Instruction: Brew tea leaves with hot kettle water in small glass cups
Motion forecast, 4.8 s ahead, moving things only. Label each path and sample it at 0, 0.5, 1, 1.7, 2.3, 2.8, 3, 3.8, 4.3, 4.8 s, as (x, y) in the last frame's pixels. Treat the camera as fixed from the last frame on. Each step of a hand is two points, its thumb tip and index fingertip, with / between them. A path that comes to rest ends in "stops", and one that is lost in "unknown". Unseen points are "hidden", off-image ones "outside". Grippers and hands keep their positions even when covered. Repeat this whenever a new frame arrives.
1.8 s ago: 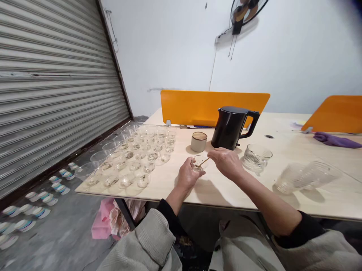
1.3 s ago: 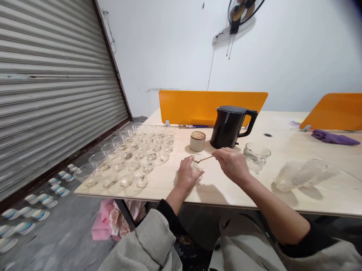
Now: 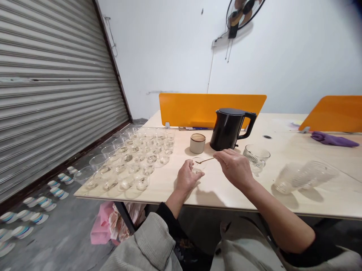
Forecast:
long gold spoon: (208, 160) (207, 162) (205, 165) (202, 166) (201, 164) (225, 148) (245, 141) (257, 156) (262, 157) (262, 157)
left hand: (202, 174)/(195, 164) (203, 174)/(194, 165) (203, 173)/(194, 167) (203, 174)/(193, 166) (203, 174)/(193, 165) (202, 174)/(194, 164) (203, 173)/(194, 164) (202, 173)/(191, 157) (186, 171)/(184, 159) (191, 174)/(186, 164)
right hand: (218, 155)/(214, 158) (217, 160)/(215, 164) (216, 164)/(213, 167) (210, 158)/(208, 162) (208, 156)/(206, 160) (241, 144)/(235, 144) (262, 138)/(257, 137) (264, 154)/(262, 155) (223, 165)/(226, 155) (205, 176)/(212, 165)

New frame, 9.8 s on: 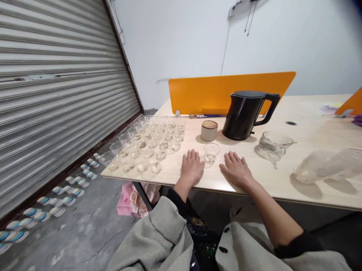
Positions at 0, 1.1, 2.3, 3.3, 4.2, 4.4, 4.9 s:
small clear cup: (212, 154) hidden (175, 153) stops
small clear cup: hidden hidden hidden (352, 160) (358, 140) (268, 144) (216, 151)

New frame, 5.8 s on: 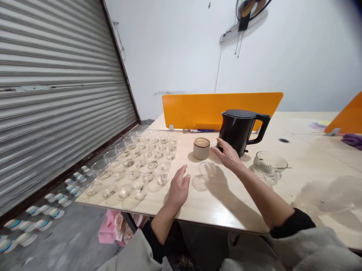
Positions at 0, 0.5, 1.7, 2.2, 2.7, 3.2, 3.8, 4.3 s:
long gold spoon: (278, 167) (278, 167) (278, 167) (278, 167) (278, 167) (278, 167) (275, 168) (269, 167)
beige ceramic tea jar: (201, 150) (200, 150) (222, 196) (218, 197) (226, 202) (221, 203) (211, 200) (212, 200)
round wooden lid: (202, 142) (200, 142) (226, 193) (223, 193) (249, 180) (245, 189) stops
left hand: (188, 175)/(187, 166) (189, 172)/(186, 163) (237, 214)/(217, 178) (235, 210)/(219, 181) (236, 219)/(220, 185) (231, 219)/(214, 186) (222, 215)/(204, 183) (222, 216)/(204, 184)
right hand: (211, 147)/(215, 139) (196, 148)/(201, 136) (222, 202)/(226, 174) (215, 199)/(218, 175) (241, 180)/(242, 169) (274, 177)/(290, 167) (277, 168)/(284, 164) (277, 166)/(282, 165)

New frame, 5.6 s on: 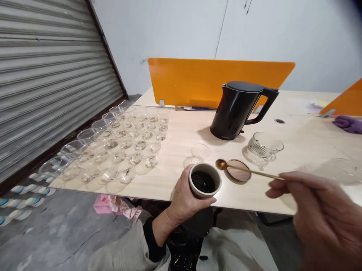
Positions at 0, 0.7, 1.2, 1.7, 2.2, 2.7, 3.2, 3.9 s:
long gold spoon: (252, 172) (213, 184) (215, 176) (215, 178) (214, 177) (218, 176) (221, 172) (228, 162)
right hand: (280, 184)/(270, 180) (232, 189)/(223, 184) (231, 186)/(225, 178) (236, 178)/(230, 176) (233, 183)/(226, 179) (242, 176)/(236, 174) (244, 172)/(240, 171) (255, 161)/(251, 161)

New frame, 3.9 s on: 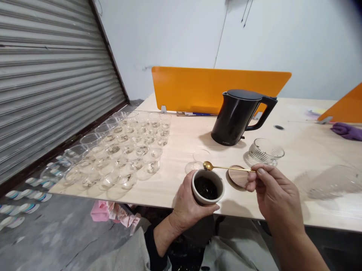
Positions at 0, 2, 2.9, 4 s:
long gold spoon: (231, 169) (270, 156) (266, 153) (266, 153)
beige ceramic tea jar: (207, 188) (207, 189) (214, 192) (245, 166)
round wooden lid: (240, 176) (240, 176) (234, 183) (249, 163)
left hand: (217, 206)/(200, 171) (216, 204)/(200, 172) (227, 213)/(206, 174) (192, 185)/(186, 169)
right hand: (257, 168)/(253, 168) (276, 153)/(280, 149) (226, 187)/(225, 161) (234, 170)/(237, 143)

